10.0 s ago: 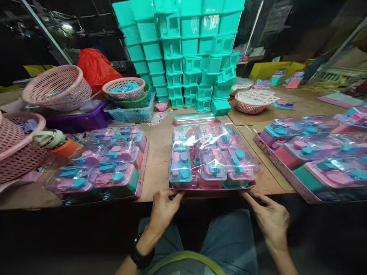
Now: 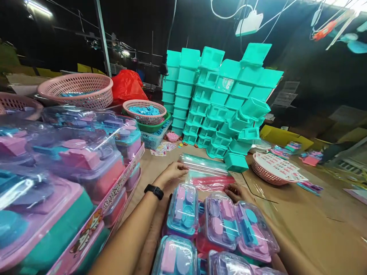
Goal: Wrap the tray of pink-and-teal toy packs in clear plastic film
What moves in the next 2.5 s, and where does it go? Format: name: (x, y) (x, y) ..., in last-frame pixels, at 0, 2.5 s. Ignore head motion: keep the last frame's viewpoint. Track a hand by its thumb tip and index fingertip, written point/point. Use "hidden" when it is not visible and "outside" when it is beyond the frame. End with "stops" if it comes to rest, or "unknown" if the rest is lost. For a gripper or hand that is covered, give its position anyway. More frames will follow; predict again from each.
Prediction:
right hand: (224, 190)/(225, 194) (241, 172)/(238, 171)

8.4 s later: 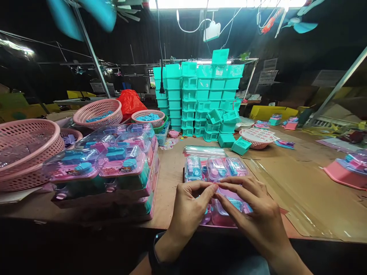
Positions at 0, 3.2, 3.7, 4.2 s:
clear plastic film sheet: (221, 191) (278, 207) (227, 175) (223, 178)
left hand: (219, 185)/(221, 188) (215, 167)/(213, 173) (195, 143)/(195, 146) (194, 139)/(193, 143)
right hand: (221, 193)/(219, 187) outside (267, 147)/(264, 145) (258, 142)/(254, 146)

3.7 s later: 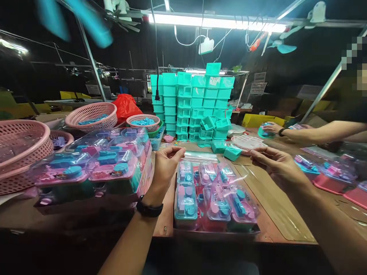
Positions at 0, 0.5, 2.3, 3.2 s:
right hand: (252, 153)/(251, 152) (245, 149)/(242, 153) (260, 168)/(251, 169) (237, 150)/(238, 148)

